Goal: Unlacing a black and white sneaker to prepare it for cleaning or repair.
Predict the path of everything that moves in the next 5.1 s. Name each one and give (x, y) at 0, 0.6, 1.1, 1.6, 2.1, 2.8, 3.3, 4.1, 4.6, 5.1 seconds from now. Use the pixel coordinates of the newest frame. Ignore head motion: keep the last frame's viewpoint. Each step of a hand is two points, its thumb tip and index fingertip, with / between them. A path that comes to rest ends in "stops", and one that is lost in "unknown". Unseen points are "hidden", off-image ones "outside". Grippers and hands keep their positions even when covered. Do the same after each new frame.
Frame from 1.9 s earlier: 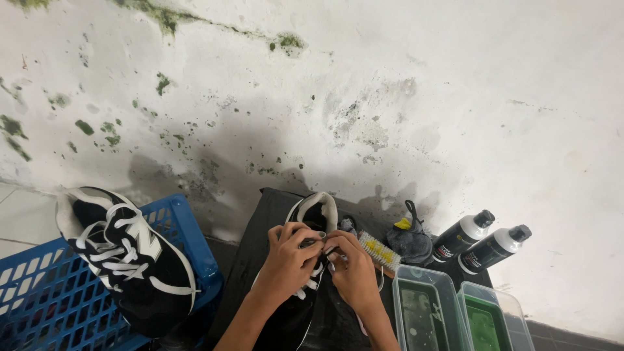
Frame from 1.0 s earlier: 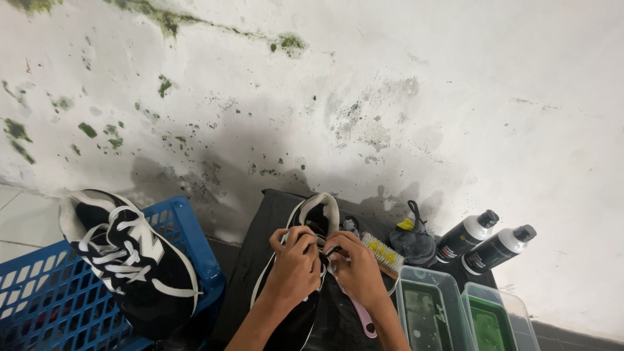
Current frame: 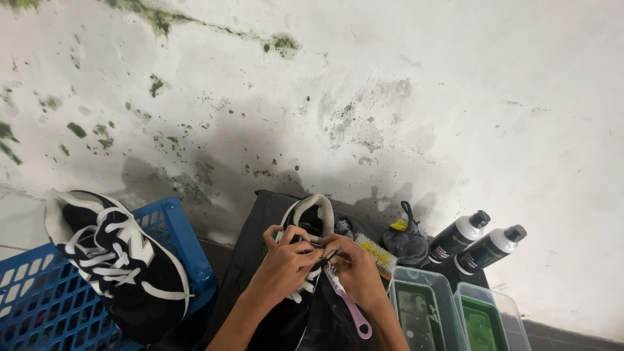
left hand: (315, 260)/(318, 259) (310, 253)/(314, 255) (316, 254)/(320, 256) (313, 248)/(317, 251) (316, 256)/(315, 264) (315, 255)/(326, 247) (312, 250)/(314, 252) (317, 251)/(315, 259) (317, 255)/(323, 250) (314, 254)/(312, 264)
right hand: (339, 265)/(325, 258) (335, 260)/(323, 257) (330, 255)/(322, 250) (331, 256)/(322, 249) (333, 255)/(322, 255) (334, 256)/(324, 253) (331, 255)/(322, 252) (336, 257)/(326, 254) stops

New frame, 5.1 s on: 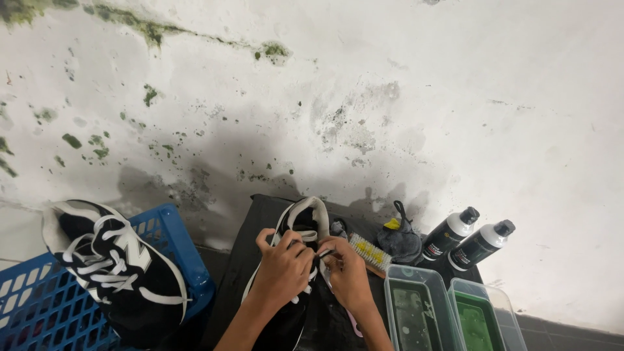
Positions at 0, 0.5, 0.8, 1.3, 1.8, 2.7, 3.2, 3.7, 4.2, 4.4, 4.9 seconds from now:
left hand: (308, 254)/(306, 263) (313, 254)/(318, 249) (314, 252)/(311, 261) (310, 250)/(309, 252) (313, 259)/(324, 252) (306, 252)/(312, 254) (311, 253)/(313, 257) (312, 257)/(315, 251) (310, 257)/(312, 252) (312, 259)/(317, 251) (310, 253)/(309, 255)

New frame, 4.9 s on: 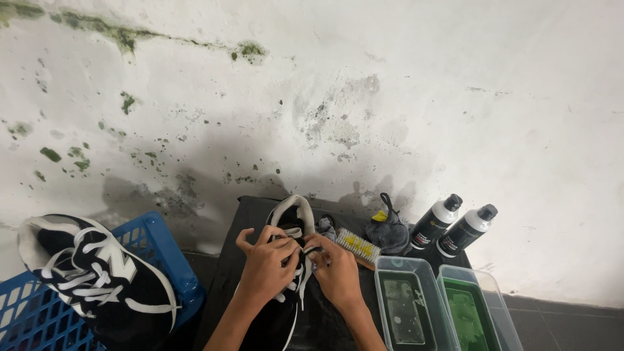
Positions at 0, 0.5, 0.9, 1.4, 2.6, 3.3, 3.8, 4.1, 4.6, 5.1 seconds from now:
left hand: (296, 251)/(296, 253) (300, 257)/(304, 250) (299, 254)/(300, 255) (299, 254)/(300, 257) (299, 256)/(302, 247) (295, 250)/(293, 256) (300, 255)/(297, 262) (296, 252)/(294, 259) (291, 250)/(290, 264) (297, 256)/(298, 258)

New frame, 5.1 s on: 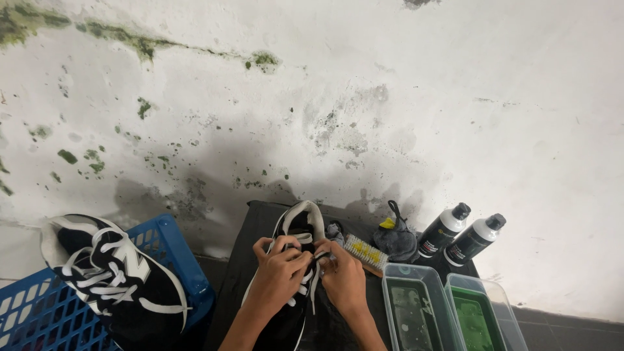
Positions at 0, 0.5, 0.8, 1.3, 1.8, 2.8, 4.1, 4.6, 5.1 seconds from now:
left hand: (306, 261)/(307, 263) (303, 255)/(305, 257) (308, 262)/(311, 257) (300, 257)/(302, 258) (301, 256)/(302, 260) (300, 253)/(301, 265) (309, 261)/(314, 250) (309, 256)/(308, 260) (305, 251)/(304, 255)

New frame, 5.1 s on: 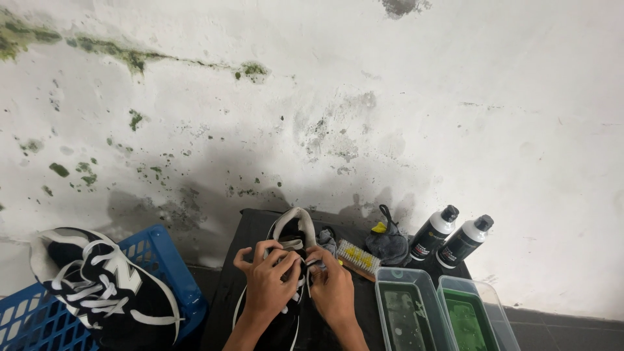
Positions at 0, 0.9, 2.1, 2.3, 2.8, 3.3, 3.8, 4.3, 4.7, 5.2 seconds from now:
left hand: (297, 258)/(295, 262) (298, 260)/(299, 255) (296, 264)/(297, 262) (294, 262)/(297, 264) (296, 267)/(302, 271) (297, 261)/(296, 266) (298, 268)/(304, 267) (295, 261)/(296, 264) (295, 259)/(294, 262) (293, 271)/(288, 246)

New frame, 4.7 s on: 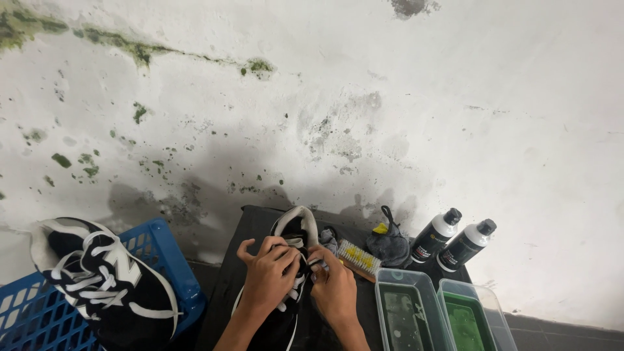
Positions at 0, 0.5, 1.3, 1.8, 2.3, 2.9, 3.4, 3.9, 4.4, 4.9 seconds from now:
black and white sneaker: (277, 284) (278, 283) (274, 283) (275, 284) (276, 282) (276, 283) (276, 283) (273, 277) (279, 268) (281, 263)
white shoelace: (299, 278) (293, 276) (281, 271) (277, 267) (270, 267) (271, 273) (280, 283) (267, 267) (281, 280) (279, 282)
left hand: (297, 256)/(295, 259) (294, 268)/(289, 243) (267, 256)/(267, 230) (257, 242)/(260, 222) (252, 249)/(249, 220) (272, 240)/(267, 225) (285, 252)/(283, 231) (381, 308)/(373, 306) (283, 235)/(277, 228) (278, 235)/(286, 238)
right hand: (319, 267)/(309, 261) (320, 266)/(306, 262) (312, 268)/(303, 258) (297, 253)/(297, 251) (279, 255)/(278, 257) (281, 259)/(301, 274) (280, 259)/(301, 274) (275, 260)/(278, 270) (272, 249)/(289, 260) (271, 254)/(284, 264)

